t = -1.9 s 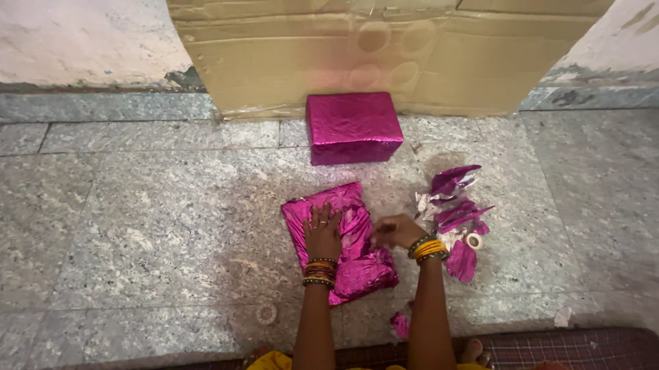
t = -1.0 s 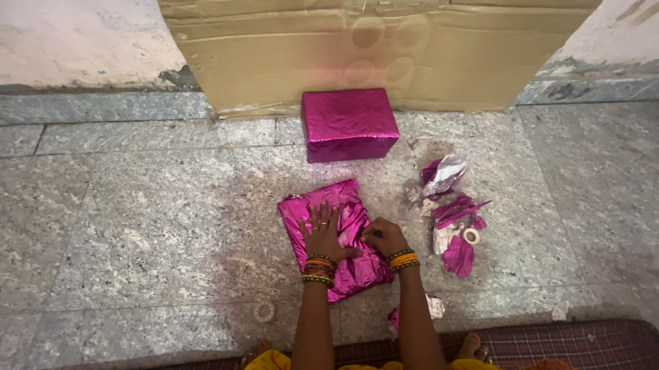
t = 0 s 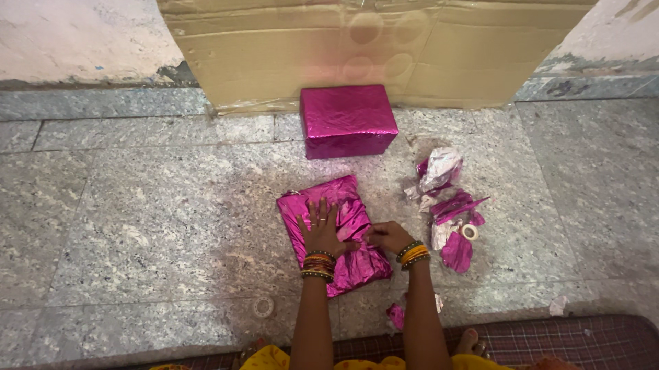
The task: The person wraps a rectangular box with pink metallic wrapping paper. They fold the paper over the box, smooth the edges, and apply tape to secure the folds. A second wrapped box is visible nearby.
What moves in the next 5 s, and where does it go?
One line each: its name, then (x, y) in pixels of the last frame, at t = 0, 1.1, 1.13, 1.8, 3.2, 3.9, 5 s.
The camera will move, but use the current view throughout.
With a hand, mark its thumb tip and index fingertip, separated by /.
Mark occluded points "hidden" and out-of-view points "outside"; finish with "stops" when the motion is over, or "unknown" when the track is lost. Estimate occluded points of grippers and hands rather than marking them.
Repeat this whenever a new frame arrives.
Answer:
left hand: (362, 249)/(333, 202) (361, 248)/(333, 201) (361, 248)/(333, 202) (356, 246)/(333, 205) (363, 246)/(331, 199) (361, 248)/(330, 204) (348, 243)/(320, 212)
right hand: (368, 240)/(366, 239) (364, 234)/(372, 229) (364, 234)/(372, 229) (334, 202)/(340, 200) (351, 193)/(350, 194) (344, 200)/(343, 196) (331, 207)/(332, 204)

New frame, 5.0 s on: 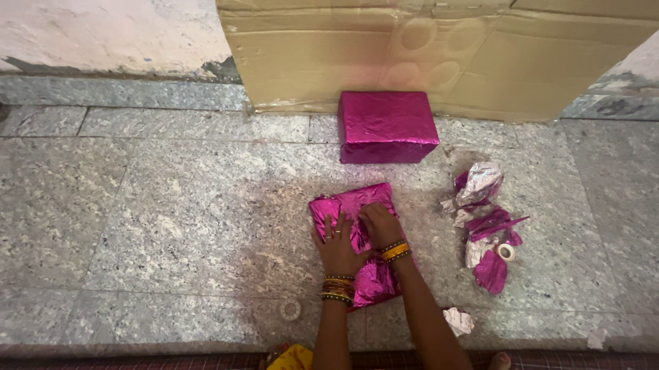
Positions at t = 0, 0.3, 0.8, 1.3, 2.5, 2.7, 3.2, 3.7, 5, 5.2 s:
left hand: (376, 253)/(350, 219) (377, 255)/(350, 219) (368, 253)/(349, 218) (374, 252)/(351, 214) (372, 259)/(371, 232) (370, 258)/(373, 231) (370, 258)/(370, 234) (368, 261)/(372, 249) (372, 267)/(370, 264) (371, 265)/(371, 262)
right hand: (362, 216)/(363, 213) (361, 220)/(359, 216) (364, 228)/(358, 221) (358, 219)/(358, 216) (376, 241)/(378, 238) (378, 235)/(381, 230) (387, 237)/(386, 238) (389, 253)/(387, 252) (388, 257)/(383, 257) (384, 255)/(382, 255)

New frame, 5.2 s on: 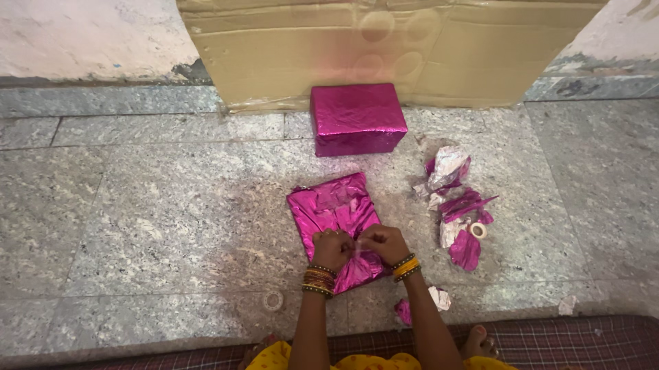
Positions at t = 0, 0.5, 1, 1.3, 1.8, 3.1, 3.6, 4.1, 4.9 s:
left hand: (351, 251)/(351, 249) (357, 254)/(349, 239) (349, 250)/(348, 238) (344, 249)/(348, 239) (350, 252)/(348, 238) (359, 213)/(352, 194) (359, 217)/(353, 197) (357, 218)/(356, 205) (363, 214)/(355, 193)
right hand: (363, 241)/(361, 241) (359, 250)/(359, 244) (354, 252)/(354, 249) (355, 253)/(353, 246) (357, 256)/(355, 244) (368, 199)/(361, 191) (368, 199)/(362, 187) (381, 190)/(383, 185) (371, 189)/(373, 183)

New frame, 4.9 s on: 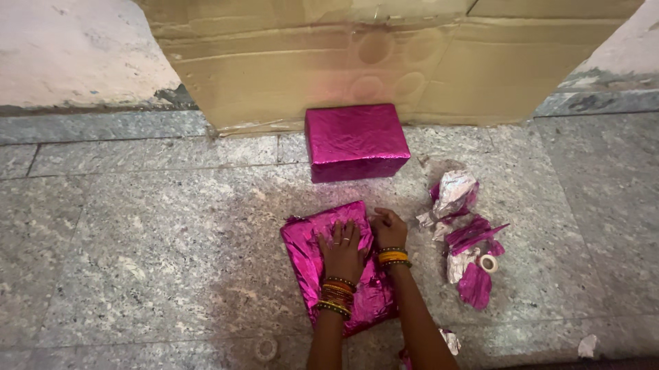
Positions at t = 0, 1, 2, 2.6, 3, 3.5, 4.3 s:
left hand: (364, 249)/(356, 226) (358, 249)/(356, 228) (360, 249)/(361, 228) (362, 248)/(363, 228) (364, 249)/(363, 227) (295, 245)/(293, 237) (344, 239)/(343, 225)
right hand: (374, 219)/(375, 211) (379, 215)/(380, 210) (369, 224)/(371, 220) (370, 227)/(365, 221) (371, 228)/(366, 221) (385, 231)/(383, 222) (369, 228)/(363, 225)

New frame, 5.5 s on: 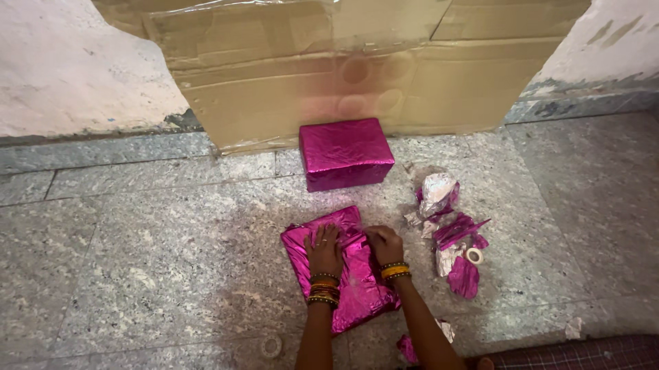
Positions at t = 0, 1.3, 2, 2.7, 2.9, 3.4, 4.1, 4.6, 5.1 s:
left hand: (338, 245)/(336, 228) (340, 244)/(334, 226) (343, 255)/(342, 246) (334, 243)/(329, 233) (333, 244)/(327, 241) (317, 241)/(315, 240) (337, 249)/(336, 241) stops
right hand: (372, 234)/(368, 228) (359, 229)/(355, 224) (347, 227)/(339, 219) (348, 217)/(343, 214) (352, 227)/(346, 223) (356, 235)/(348, 232) (350, 244)/(345, 238) (346, 237)/(345, 233) (345, 239)/(347, 234)

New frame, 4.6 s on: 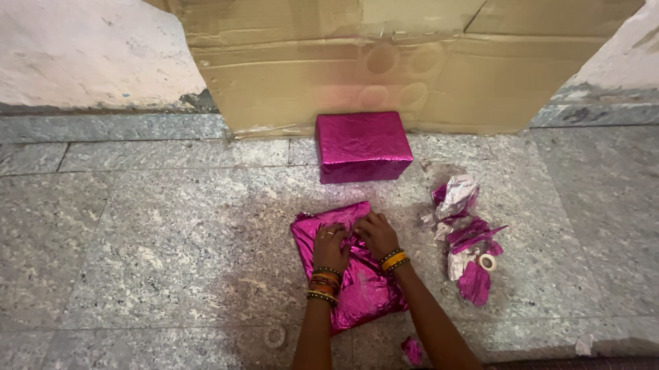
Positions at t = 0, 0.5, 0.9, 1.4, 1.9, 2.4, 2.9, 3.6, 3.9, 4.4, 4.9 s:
left hand: (349, 245)/(347, 234) (349, 243)/(347, 234) (349, 243)/(347, 233) (349, 243)/(347, 233) (347, 244)/(347, 226) (350, 243)/(348, 231) (349, 244)/(345, 224) (348, 243)/(346, 227) (348, 244)/(345, 225) (347, 245)/(340, 219) (349, 246)/(336, 215)

